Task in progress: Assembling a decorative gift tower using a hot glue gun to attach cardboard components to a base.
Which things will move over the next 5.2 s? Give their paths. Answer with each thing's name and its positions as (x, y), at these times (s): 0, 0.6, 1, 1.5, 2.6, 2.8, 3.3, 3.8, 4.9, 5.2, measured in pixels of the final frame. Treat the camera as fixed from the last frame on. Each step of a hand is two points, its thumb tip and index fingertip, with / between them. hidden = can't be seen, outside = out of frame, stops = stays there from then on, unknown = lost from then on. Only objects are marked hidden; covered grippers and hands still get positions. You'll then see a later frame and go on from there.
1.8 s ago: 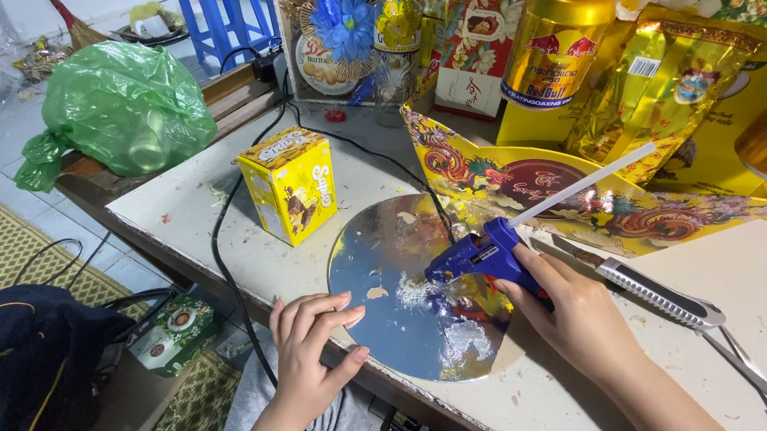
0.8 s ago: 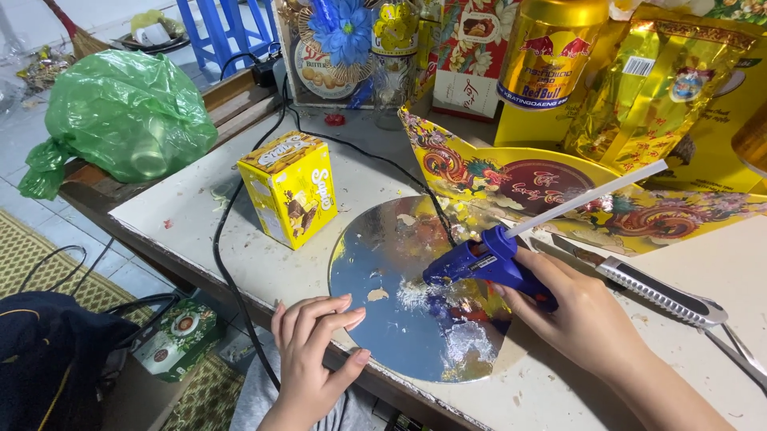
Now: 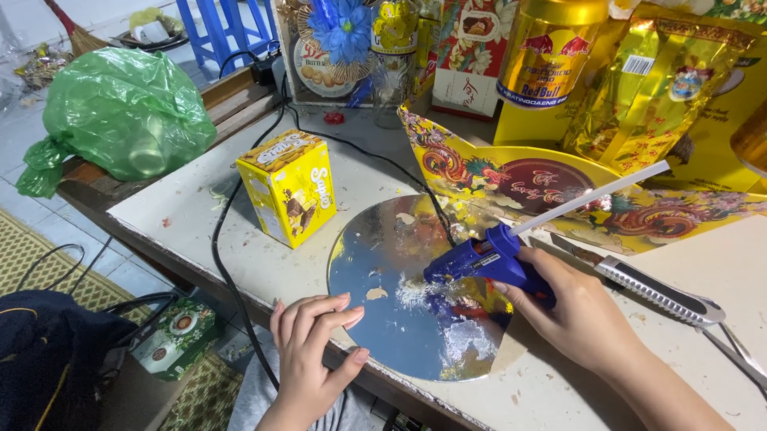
blue hot glue gun: (489, 257) (493, 256) (504, 249) (490, 258) (489, 257) (492, 253) (501, 248) (493, 256) (490, 258) (486, 262)
right hand: (504, 294)/(519, 257) (505, 290)/(519, 256) (508, 286)/(520, 259) (501, 293)/(513, 267) (503, 293)/(508, 266) (504, 289)/(512, 266) (508, 282)/(518, 272) (504, 286)/(506, 264) (502, 288)/(506, 274) (498, 292)/(501, 276)

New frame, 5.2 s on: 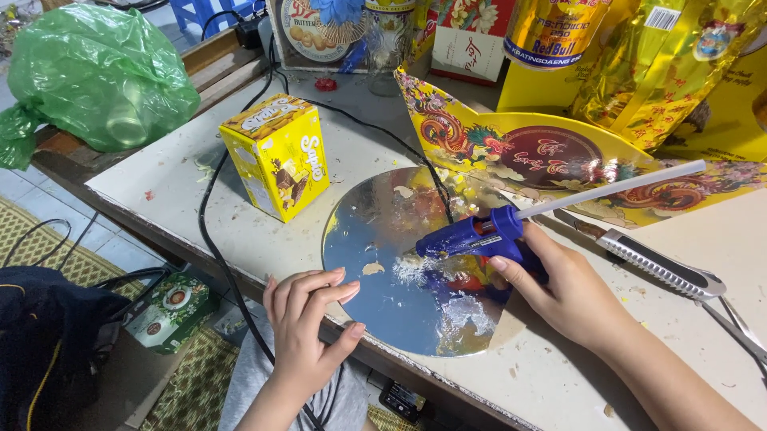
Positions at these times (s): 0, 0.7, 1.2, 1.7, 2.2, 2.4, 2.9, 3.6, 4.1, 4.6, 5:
blue hot glue gun: (485, 236) (480, 238) (486, 234) (498, 223) (503, 220) (501, 221) (497, 224) (490, 226) (489, 225) (492, 224) (495, 218)
right hand: (497, 266)/(500, 250) (496, 271)/(500, 246) (502, 268)/(502, 251) (510, 253)/(516, 236) (513, 247)/(523, 231) (512, 250)/(521, 234) (506, 255)/(517, 239) (499, 258)/(512, 237) (493, 265)/(513, 233) (494, 256)/(512, 235) (501, 251)/(516, 233)

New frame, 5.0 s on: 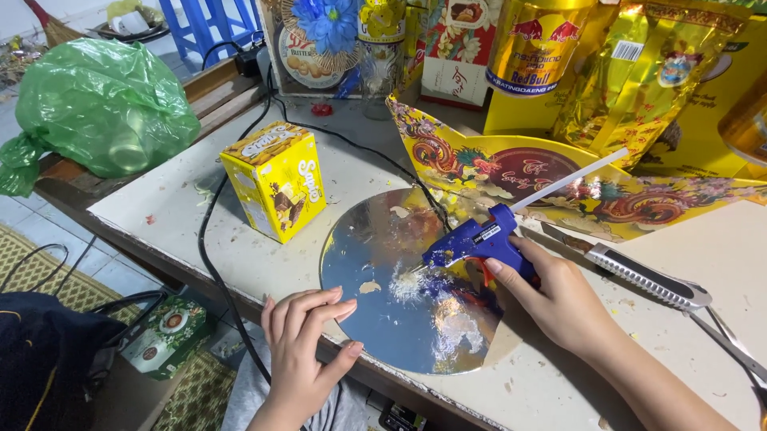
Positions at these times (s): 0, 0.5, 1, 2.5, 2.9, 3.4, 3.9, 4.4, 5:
right hand: (493, 268)/(508, 249) (498, 262)/(508, 243) (492, 269)/(500, 256) (494, 268)/(509, 243) (489, 268)/(494, 263) (491, 272)/(505, 255) (500, 270)/(508, 254) (513, 259)/(511, 247) (499, 270)/(507, 255)

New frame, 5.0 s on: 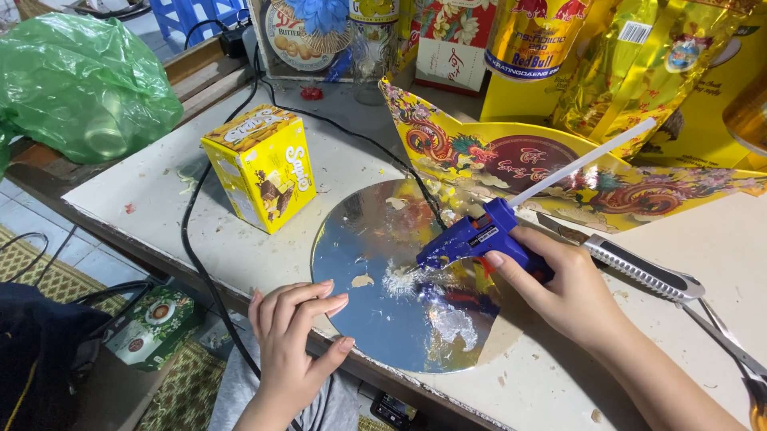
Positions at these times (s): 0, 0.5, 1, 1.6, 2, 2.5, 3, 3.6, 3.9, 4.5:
blue hot glue gun: (483, 233) (482, 232) (499, 223) (486, 232) (496, 227) (489, 233) (480, 244) (482, 238) (476, 242) (475, 242)
right hand: (493, 262)/(502, 246) (493, 258)/(494, 245) (510, 249)/(504, 235) (493, 258)/(489, 245) (500, 259)/(494, 243) (500, 258)/(497, 237) (496, 263)/(496, 246) (502, 259)/(499, 242) (496, 261)/(499, 254) (489, 266)/(501, 261)

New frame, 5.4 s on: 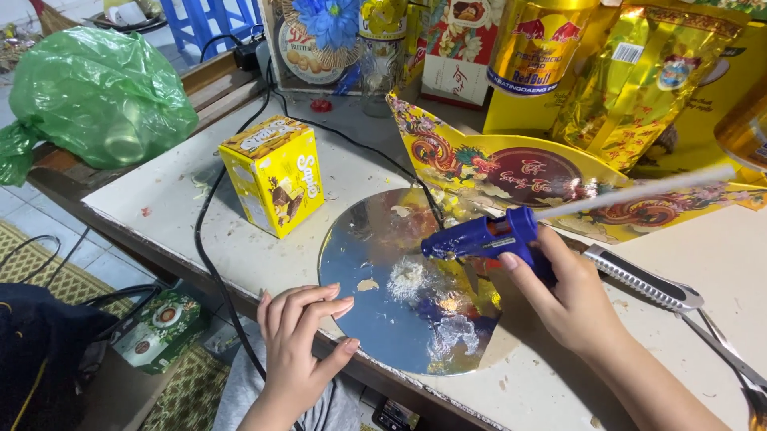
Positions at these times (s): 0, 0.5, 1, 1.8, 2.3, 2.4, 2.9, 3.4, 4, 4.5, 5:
blue hot glue gun: (499, 236) (509, 227) (487, 244) (488, 245) (507, 232) (483, 245) (499, 238) (503, 234) (511, 231) (506, 232) (491, 240)
right hand: (506, 264)/(508, 251) (522, 252)/(517, 236) (497, 266)/(503, 262) (506, 266)/(505, 250) (519, 260)/(507, 245) (508, 267)/(506, 256) (510, 265)/(500, 253) (516, 260)/(505, 241) (520, 259)/(507, 248) (527, 253)/(514, 245) (512, 260)/(508, 251)

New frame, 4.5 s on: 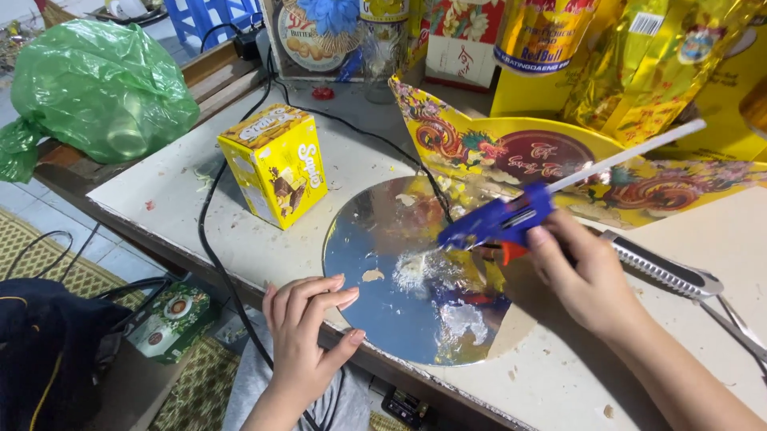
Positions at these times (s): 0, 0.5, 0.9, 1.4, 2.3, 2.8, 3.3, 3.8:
blue hot glue gun: (513, 218) (497, 227) (503, 227) (522, 231) (502, 238) (500, 232) (502, 228) (494, 228)
left hand: (365, 331)/(355, 296) (366, 327)/(356, 294) (349, 321)/(341, 279) (415, 312)/(376, 227) (405, 299)/(378, 226) (405, 299)/(376, 229) (404, 295)/(379, 232) (408, 292)/(386, 235)
right hand: (534, 239)/(521, 231) (519, 247)/(516, 238) (508, 259)/(514, 244) (524, 256)/(520, 240) (513, 263)/(511, 248) (510, 259)/(518, 249) (508, 254)/(513, 240) (508, 249)/(514, 239)

